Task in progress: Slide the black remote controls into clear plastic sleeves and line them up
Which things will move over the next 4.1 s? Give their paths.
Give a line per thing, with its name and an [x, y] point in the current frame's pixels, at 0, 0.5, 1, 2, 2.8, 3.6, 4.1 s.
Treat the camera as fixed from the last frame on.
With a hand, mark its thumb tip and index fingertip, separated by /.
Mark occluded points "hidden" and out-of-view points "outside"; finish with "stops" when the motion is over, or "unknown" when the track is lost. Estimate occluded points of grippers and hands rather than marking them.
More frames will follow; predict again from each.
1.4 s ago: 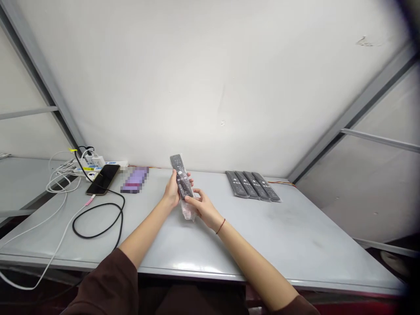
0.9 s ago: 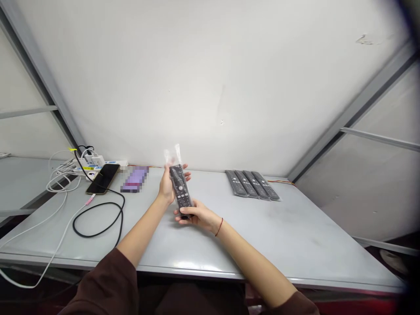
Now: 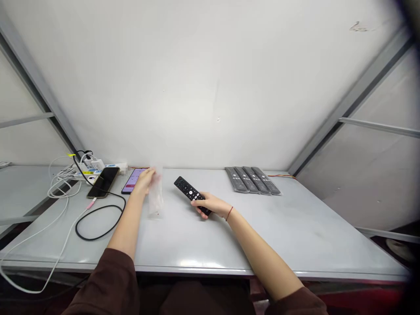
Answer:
black remote control: [192, 194] [192, 194] [193, 194] [197, 188] [194, 181] [187, 173] [186, 187]
left hand: [154, 170]/[156, 169] [174, 182]/[172, 176] [177, 177]/[174, 172] [177, 174]/[175, 167] [189, 174]/[196, 177] [189, 174]/[189, 175] [190, 186]/[188, 182]
right hand: [191, 204]/[195, 203] [192, 201]/[195, 201] [192, 200]/[194, 201] [201, 187]/[191, 193] [191, 190]/[193, 189] [191, 192]/[191, 195] [199, 192]/[201, 193]

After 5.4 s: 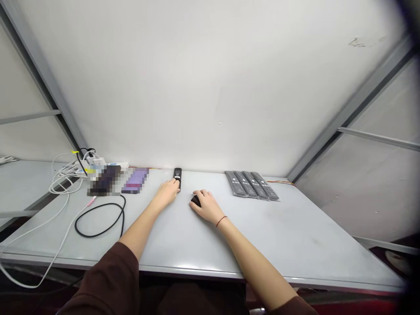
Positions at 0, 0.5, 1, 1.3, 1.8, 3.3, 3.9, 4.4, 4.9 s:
black remote control: [235, 183] [235, 183] [235, 183] [235, 183] [235, 183] [191, 180] [183, 195] [184, 190] [196, 186]
clear plastic sleeve: [236, 185] [236, 185] [236, 185] [236, 185] [236, 185] [193, 187] [175, 166] [153, 159] [159, 186]
black battery cover: [196, 200] [191, 204] [175, 204] [173, 199] stops
left hand: [179, 190]/[179, 189] [177, 187]/[178, 188] [168, 184]/[171, 180] stops
right hand: [192, 202]/[193, 195] [193, 209]/[188, 199] [178, 210]/[173, 200] [174, 205]/[173, 196] [178, 199]/[178, 186] [190, 194]/[192, 189] [180, 209]/[181, 208] [188, 204]/[189, 198] [194, 198]/[198, 195]

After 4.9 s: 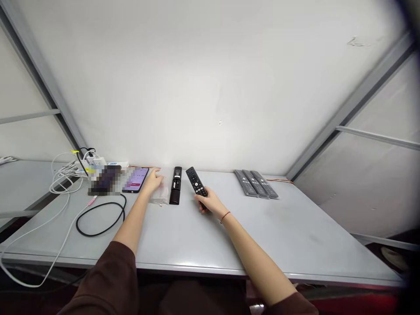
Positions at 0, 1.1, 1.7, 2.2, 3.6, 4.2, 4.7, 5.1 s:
black remote control: [197, 185] [196, 188] [196, 188] [192, 189] [193, 174] [197, 192] [196, 200] [197, 196]
black battery cover: hidden hidden hidden hidden [197, 192] [211, 189] stops
left hand: [163, 176]/[161, 170] [170, 182]/[172, 177] [171, 185]/[173, 179] [179, 171]/[183, 167] [197, 179]/[195, 175] [200, 189]/[196, 181] [200, 198]/[197, 196] [201, 218]/[198, 215]
right hand: [195, 197]/[199, 194] [194, 197]/[197, 195] [194, 198]/[197, 196] [194, 188]/[189, 195] [195, 186]/[191, 189] [208, 189]/[208, 188] [210, 189]/[212, 192] [210, 190]/[212, 188]

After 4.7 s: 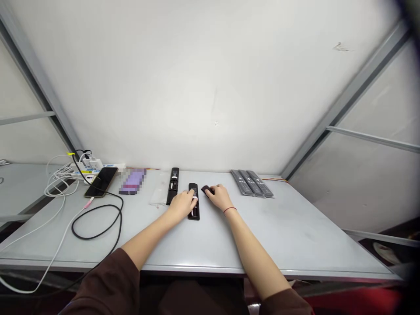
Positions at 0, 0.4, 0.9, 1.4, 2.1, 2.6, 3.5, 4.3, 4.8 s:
black remote control: [194, 200] [194, 196] [184, 181] stops
black remote control: [241, 182] [241, 182] [241, 182] [241, 182] [241, 182] [241, 182] [238, 179] [231, 183] [198, 178]
clear plastic sleeve: [241, 184] [241, 184] [241, 184] [241, 184] [241, 184] [241, 184] [238, 180] [229, 186] [199, 183]
black battery cover: [207, 190] [208, 190] [203, 192] [196, 198] [187, 201] [182, 198] stops
left hand: [197, 198]/[194, 196] [198, 218]/[195, 215] [190, 196]/[188, 196] [186, 191]/[184, 191] [171, 187]/[172, 188] [171, 189]/[174, 190] [166, 187]/[165, 181] [166, 188]/[167, 183] [182, 174]/[186, 174]
right hand: [207, 189]/[209, 192] [207, 191]/[208, 188] [201, 196]/[200, 188] [195, 205]/[191, 196] [188, 207]/[183, 198] [182, 204]/[180, 196] [238, 187]/[244, 184] [226, 183]/[230, 183] [194, 187]/[193, 187]

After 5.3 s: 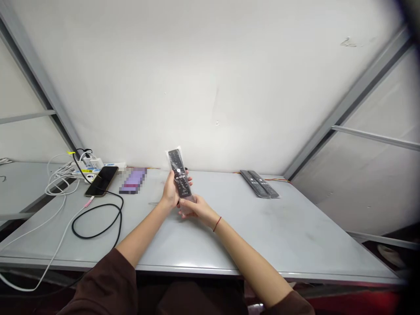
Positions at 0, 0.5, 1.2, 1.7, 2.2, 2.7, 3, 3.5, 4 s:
black remote control: [180, 174] [181, 194] [190, 192] [197, 188] [197, 188] [196, 189] [196, 188] [194, 188] [191, 179]
clear plastic sleeve: [180, 179] [171, 168] [137, 160] [156, 188] [162, 181] [162, 186] stops
left hand: [172, 170]/[186, 171] [161, 164]/[168, 158] [135, 161]/[144, 159] [159, 177]/[156, 171] [161, 181]/[157, 174] [167, 183]/[167, 178] [166, 184]/[167, 180] [187, 177]/[191, 179] [188, 175]/[194, 180]
right hand: [180, 201]/[179, 200] [179, 203]/[182, 205] [189, 202]/[193, 201] [195, 195]/[199, 196] [195, 196]/[198, 196] [195, 196]/[198, 196] [194, 196]/[198, 196] [199, 184]/[190, 193] [191, 190]/[195, 189]

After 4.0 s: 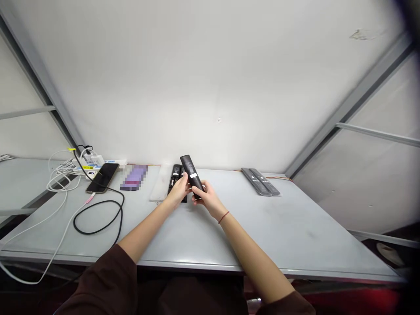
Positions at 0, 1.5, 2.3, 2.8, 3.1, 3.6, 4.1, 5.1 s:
black remote control: [192, 176] [202, 200] [202, 199] [193, 177] stops
black battery cover: [198, 190] [215, 186] [212, 190] [212, 188] [208, 191] [206, 195] [200, 198] [193, 197]
left hand: [189, 172]/[195, 177] [206, 199]/[205, 192] [205, 223]/[202, 220] [196, 193]/[194, 193] [195, 189]/[194, 188] [195, 188]/[193, 187] [187, 193]/[187, 186] [181, 201]/[187, 190]
right hand: [192, 187]/[196, 186] [211, 185]/[213, 185] [211, 185]/[213, 185] [209, 188]/[209, 186] [206, 192]/[205, 186] [204, 204]/[200, 191] [202, 206]/[195, 194] [216, 187]/[217, 182]

